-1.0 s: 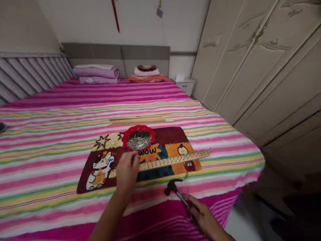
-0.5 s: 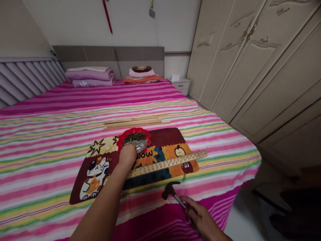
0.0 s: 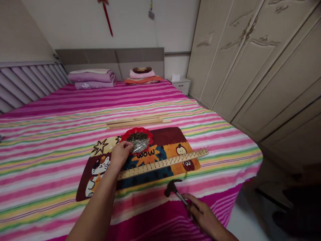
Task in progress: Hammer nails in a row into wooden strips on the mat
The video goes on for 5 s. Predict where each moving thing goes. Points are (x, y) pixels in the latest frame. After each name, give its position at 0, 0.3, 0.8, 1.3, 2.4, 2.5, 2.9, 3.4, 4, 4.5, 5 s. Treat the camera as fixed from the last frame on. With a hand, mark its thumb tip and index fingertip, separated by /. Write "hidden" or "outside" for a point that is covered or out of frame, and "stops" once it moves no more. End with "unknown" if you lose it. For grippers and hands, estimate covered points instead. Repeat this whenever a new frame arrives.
claw hammer: (181, 196) (181, 197) (182, 199) (183, 199) (160, 181) (166, 190) (180, 201) stops
small metal nail: (132, 144) (136, 158) (143, 168) (143, 168) (143, 169) (144, 169) hidden hidden hidden hidden hidden
small metal nail: hidden hidden hidden hidden hidden hidden hidden hidden (131, 153) (130, 173) (136, 171)
left hand: (133, 144)/(133, 145) (137, 159)/(134, 159) (143, 169)/(142, 169) (142, 170)/(141, 169) (143, 173)/(145, 171) (143, 172)/(145, 171) (132, 155)/(133, 153) (135, 149)/(136, 151) (132, 156)/(129, 154) (130, 178)/(128, 174) (135, 172)/(133, 172)
right hand: (188, 205)/(180, 196) (188, 205)/(181, 196) (189, 207)/(181, 196) (189, 206)/(181, 196) (168, 190)/(157, 176) (174, 199)/(163, 185) (186, 208)/(178, 199) stops

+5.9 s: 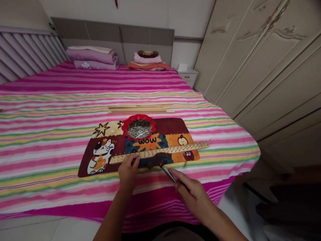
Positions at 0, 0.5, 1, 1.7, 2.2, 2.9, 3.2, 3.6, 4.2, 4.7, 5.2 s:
claw hammer: (168, 173) (151, 161) (175, 186) stops
small metal nail: hidden hidden hidden hidden hidden hidden (133, 129) (128, 128) (127, 132) (131, 127) (131, 156)
left hand: (139, 157)/(139, 157) (138, 159)/(140, 158) (138, 159)/(138, 157) (143, 133)/(144, 134) (143, 134)/(143, 133) (139, 133)/(140, 135) (134, 130)/(133, 131) (128, 128)/(126, 128) (122, 130)/(120, 130) (130, 126)/(127, 126) (132, 156)/(130, 156)
right hand: (175, 182)/(167, 169) (159, 170)/(150, 157) (180, 193)/(173, 182) (183, 194)/(174, 183) stops

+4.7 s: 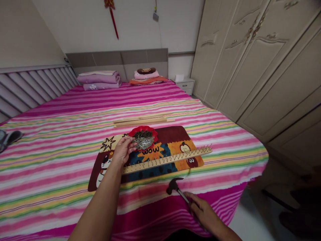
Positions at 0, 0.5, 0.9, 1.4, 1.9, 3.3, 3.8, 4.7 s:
claw hammer: (182, 194) (183, 194) (183, 195) (183, 195) (166, 184) (182, 195) stops
small metal nail: (134, 139) (137, 167) (140, 166) (139, 165) (139, 167) hidden hidden hidden
left hand: (133, 138)/(131, 138) (137, 167)/(135, 167) (138, 166)/(138, 167) (139, 167)/(139, 167) (139, 169)/(140, 169) (140, 145)/(142, 144) (142, 144)/(143, 147) (134, 167)/(132, 167)
right hand: (189, 202)/(181, 194) (190, 203)/(182, 194) (189, 203)/(182, 194) (190, 203)/(182, 194) (174, 194)/(165, 180) (188, 202)/(181, 193) stops

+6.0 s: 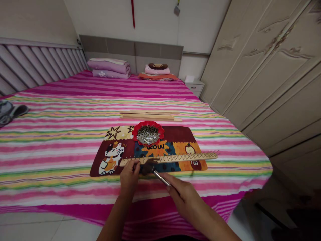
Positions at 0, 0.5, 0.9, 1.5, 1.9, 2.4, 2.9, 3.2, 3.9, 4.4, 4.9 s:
claw hammer: (161, 177) (183, 197) (183, 197) (182, 197) (183, 198) (182, 198) (176, 197) (157, 172) (169, 191) (180, 195) (180, 195)
small metal nail: hidden hidden hidden (130, 149) (133, 160) (135, 159) (136, 161) (135, 161) (135, 161) hidden hidden
left hand: (138, 163)/(139, 162) (144, 141)/(145, 141) (147, 140)/(149, 142) (133, 148)/(129, 149) (134, 160)/(132, 160) (134, 161)/(133, 161) (135, 163)/(135, 162) (134, 163)/(135, 163) (133, 164)/(134, 163) (141, 140)/(141, 141) unknown
right hand: (168, 186)/(157, 172) (189, 205)/(182, 196) (189, 204)/(181, 196) (190, 204)/(183, 195) (190, 205)/(183, 195) (189, 205)/(183, 195) (182, 206)/(174, 194) (166, 182)/(156, 170) (177, 200)/(167, 188) (186, 202)/(179, 193) (188, 202)/(180, 193)

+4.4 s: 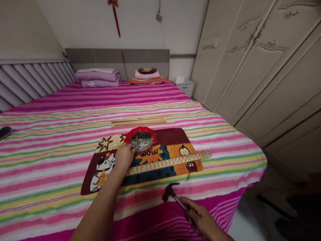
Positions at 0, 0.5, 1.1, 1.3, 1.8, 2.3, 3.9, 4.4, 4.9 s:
claw hammer: (179, 201) (179, 201) (180, 202) (180, 202) (180, 202) (164, 198) hidden hidden (181, 200)
small metal nail: hidden hidden (116, 173) (120, 172) (122, 171) (124, 172) hidden hidden hidden
right hand: (185, 208)/(178, 199) (186, 208)/(179, 198) (185, 208)/(180, 198) (186, 208)/(180, 198) (186, 208)/(180, 198) (172, 207)/(162, 194) unknown

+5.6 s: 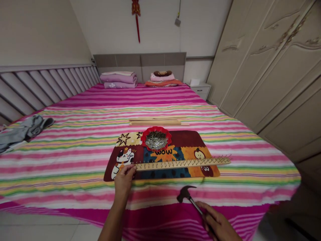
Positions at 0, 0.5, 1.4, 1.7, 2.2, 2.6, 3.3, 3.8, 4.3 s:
claw hammer: (195, 204) (195, 204) (145, 167) (155, 176) (194, 205) stops
small metal nail: hidden hidden hidden hidden hidden hidden (150, 144) (131, 166) (133, 166)
left hand: (136, 165)/(135, 166) (136, 167)/(136, 167) (136, 170)/(137, 170) (136, 170)/(138, 169) (136, 163)/(136, 162) (159, 144)/(159, 147) (150, 144)/(148, 144) (132, 167)/(129, 167) (133, 166)/(131, 166)
right hand: (202, 211)/(196, 202) (200, 212)/(194, 201) (153, 176)/(143, 165) (163, 185)/(152, 174) (199, 211)/(192, 202) (201, 209)/(193, 201) (201, 209)/(193, 201) (201, 211)/(195, 201) (202, 211)/(195, 201)

